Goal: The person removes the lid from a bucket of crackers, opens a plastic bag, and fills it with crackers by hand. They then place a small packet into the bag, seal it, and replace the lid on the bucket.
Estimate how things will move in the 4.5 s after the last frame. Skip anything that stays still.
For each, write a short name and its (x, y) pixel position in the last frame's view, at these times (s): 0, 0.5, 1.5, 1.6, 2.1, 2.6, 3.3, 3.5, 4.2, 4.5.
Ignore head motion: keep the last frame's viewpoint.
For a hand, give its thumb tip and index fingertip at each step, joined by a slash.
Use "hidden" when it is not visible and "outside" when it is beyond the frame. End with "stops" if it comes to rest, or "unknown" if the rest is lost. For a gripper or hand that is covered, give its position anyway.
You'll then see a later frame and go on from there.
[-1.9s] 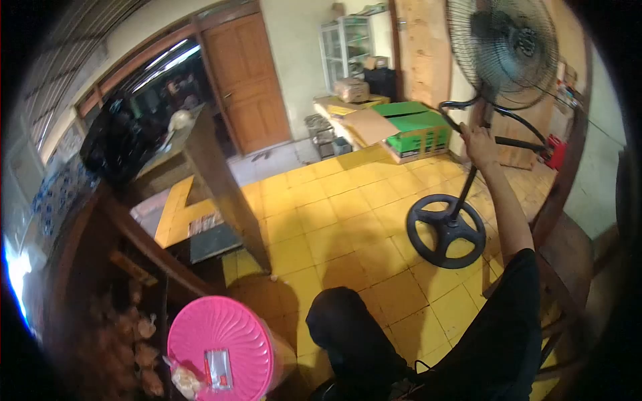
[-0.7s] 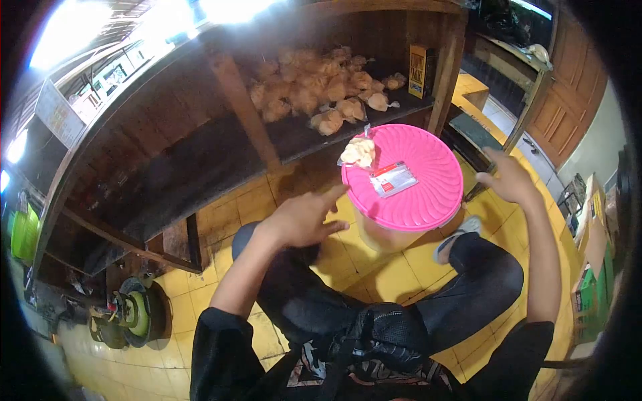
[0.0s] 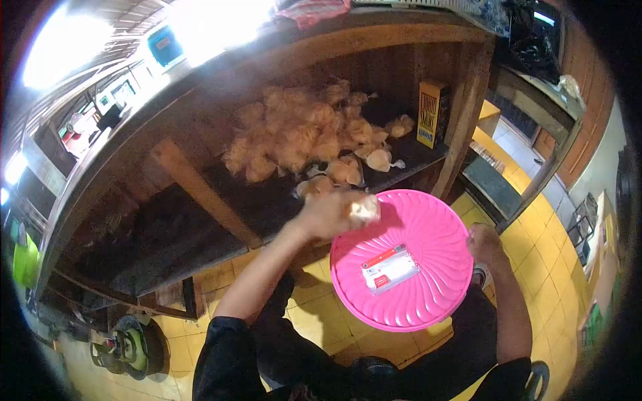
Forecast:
pink round lid: (401, 260) (406, 259) (396, 221) (391, 213) (387, 200) (390, 185) stops
tied small bag of crackers: (362, 210) (311, 193) stops
pack of plastic bags with red label: (389, 269) (389, 269) (383, 212) (381, 205) (382, 194) (388, 205) (385, 209) (382, 204) (365, 172) (365, 172)
clear plastic bag: hidden hidden hidden hidden hidden hidden hidden hidden (399, 227) (402, 286)
left hand: (361, 232)/(366, 201) (352, 210)/(348, 192) (360, 246)/(370, 216) (360, 236)/(369, 211) (367, 203)/(373, 196) (383, 219)/(388, 210) (386, 228)/(391, 220) (382, 226)/(386, 217) (359, 215)/(371, 197) (378, 248)/(382, 246)
right hand: (466, 239)/(471, 238) (468, 227)/(471, 230) (457, 199)/(457, 193) (451, 194)/(451, 189) (437, 191)/(440, 183) (393, 227)/(395, 221) (397, 226)/(397, 223) (394, 227)/(392, 221) (422, 205)/(422, 208) (408, 259)/(410, 265)

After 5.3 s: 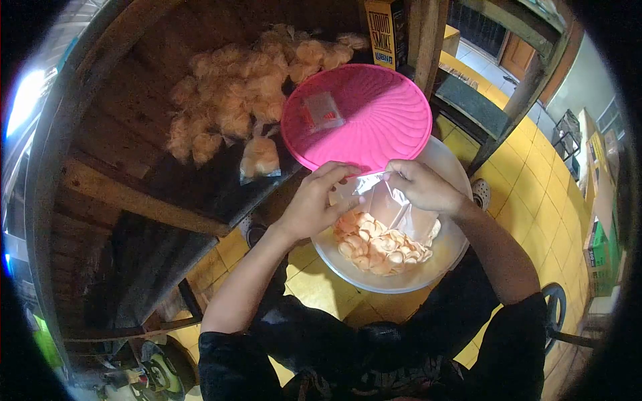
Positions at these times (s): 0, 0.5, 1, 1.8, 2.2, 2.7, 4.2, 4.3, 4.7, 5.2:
clear plastic bag: (386, 204) (391, 202) (383, 205) (368, 211) (339, 204) (342, 211) (361, 224) (355, 228) (358, 230) (361, 230)
left hand: (361, 204)/(359, 174) (368, 202)/(369, 183) (358, 183)/(367, 195) (358, 209)/(352, 197) (322, 195)/(331, 194) (329, 203)/(335, 203) (367, 207)/(367, 195) (361, 203)/(365, 195) (360, 207)/(366, 198) (362, 218)/(363, 198)
right hand: (386, 174)/(389, 183) (409, 172)/(409, 184) (406, 184)/(416, 183) (386, 211)/(397, 218) (394, 224)/(406, 204) (385, 244)/(382, 233) (368, 216)/(364, 215) (369, 210)/(369, 208) (372, 215)/(371, 196) (365, 223)/(365, 207)

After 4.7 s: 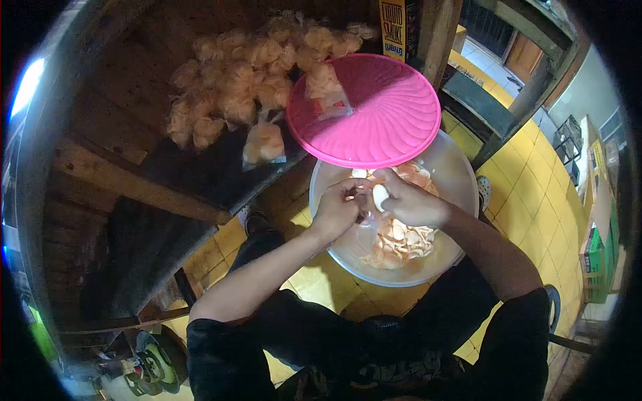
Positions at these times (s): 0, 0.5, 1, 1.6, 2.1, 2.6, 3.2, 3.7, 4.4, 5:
clear plastic bag: (363, 221) (366, 220) (353, 216) (343, 214) (348, 213) (361, 215) (377, 223) (372, 214) (351, 218) (358, 215)
left hand: (366, 198)/(373, 188) (368, 208)/(370, 188) (344, 201)/(347, 190) (334, 194)/(339, 197) (338, 198)/(345, 195) (360, 201)/(370, 189) (388, 236)/(391, 201) (375, 217)/(377, 197) (336, 201)/(341, 191) (355, 210)/(357, 202)
right hand: (378, 205)/(378, 187) (370, 214)/(371, 197) (354, 217)/(350, 206) (376, 243)/(377, 231) (377, 229)/(382, 225) (373, 214)/(378, 202) (384, 208)/(376, 169) (377, 209)/(375, 179) (381, 261)/(375, 252) (374, 218)/(370, 215)

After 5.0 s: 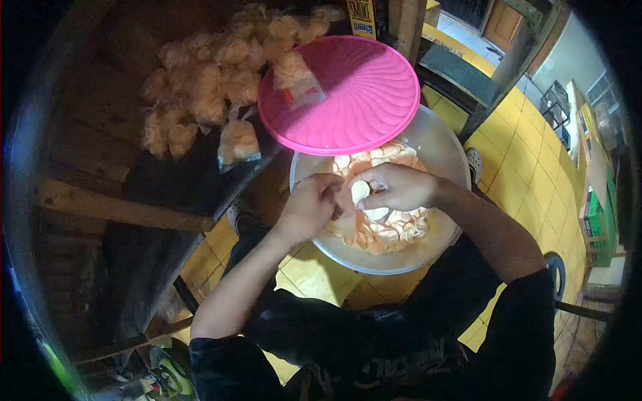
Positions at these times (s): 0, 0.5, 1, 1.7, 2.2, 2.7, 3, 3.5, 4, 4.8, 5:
clear plastic bag: (343, 205) (351, 206) (351, 201) (349, 209) (358, 202) (340, 193) (343, 198) (348, 195) (361, 192) (353, 203) (352, 201)
left hand: (338, 200)/(340, 191) (349, 202)/(353, 182) (356, 200)/(352, 174) (341, 191)/(339, 179) (337, 185)/(337, 173) (321, 179)/(326, 173) (321, 187)/(332, 183) (342, 196)/(344, 172) (342, 186)/(348, 163) (357, 182)/(364, 176) (358, 182)/(365, 181)
right hand: (359, 206)/(355, 203) (354, 191)/(358, 182) (355, 199)/(344, 170) (362, 190)/(361, 179) (369, 185)/(359, 176) (381, 220)/(381, 208) (385, 240)/(387, 239) (377, 187)/(375, 181) (359, 192)/(356, 151) (386, 110)/(380, 110) (371, 147)/(355, 130)

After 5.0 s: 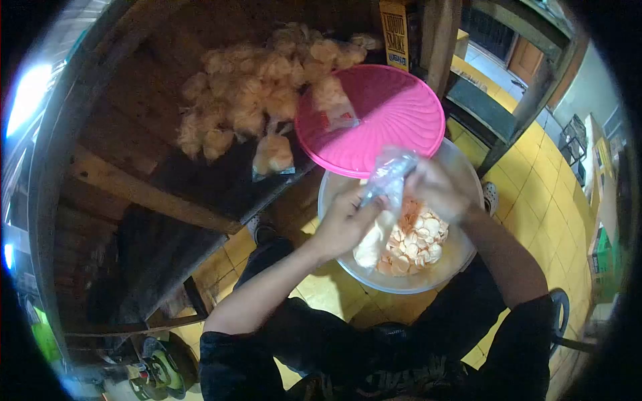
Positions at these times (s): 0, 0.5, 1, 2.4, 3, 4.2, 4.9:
clear plastic bag: (376, 221) (421, 180) (343, 164) (387, 220) (384, 210) (391, 223) (380, 211)
left hand: (383, 204)/(390, 204) (400, 204)/(399, 198) (353, 176)/(383, 187) (376, 213)/(373, 219) (375, 205)/(370, 197) (373, 204)/(375, 193) (376, 192)/(375, 182)
right hand: (399, 173)/(385, 157) (425, 154)/(410, 159) (370, 250)/(378, 238) (384, 213)/(379, 207) (379, 184)/(379, 177) (391, 204)/(393, 194) (392, 185)/(390, 176)

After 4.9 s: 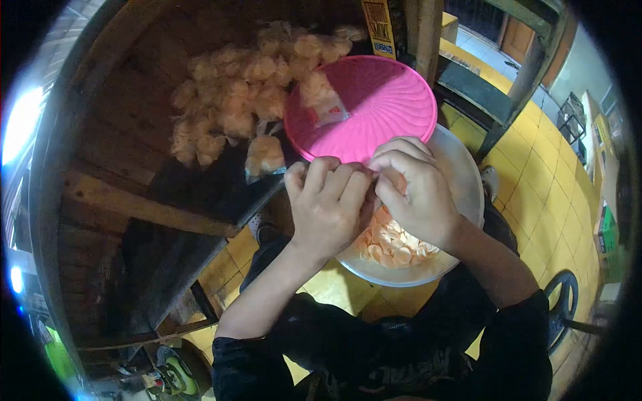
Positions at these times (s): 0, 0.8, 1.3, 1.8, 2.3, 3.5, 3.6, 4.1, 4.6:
pack of plastic bags with red label: (328, 108) (328, 108) (328, 108) (328, 108) (330, 117) (365, 155) (366, 155) (367, 150) (344, 135)
clear plastic bag: (371, 206) (354, 198) (379, 198) (328, 129) (333, 104) stops
left hand: (366, 186)/(363, 176) (348, 183)/(346, 156) (370, 191)/(370, 173) (312, 149)/(316, 141) (331, 143)/(331, 122) (370, 180)/(377, 167) (370, 181)/(376, 169) (357, 173)/(357, 160) (333, 162)/(343, 150)
right hand: (381, 178)/(379, 169) (370, 183)/(367, 172) (383, 174)/(380, 175) (392, 158)/(386, 152) (382, 185)/(380, 176) (381, 183)/(381, 178) (383, 181)/(382, 176) (382, 171)/(378, 171) (405, 148)/(412, 154)

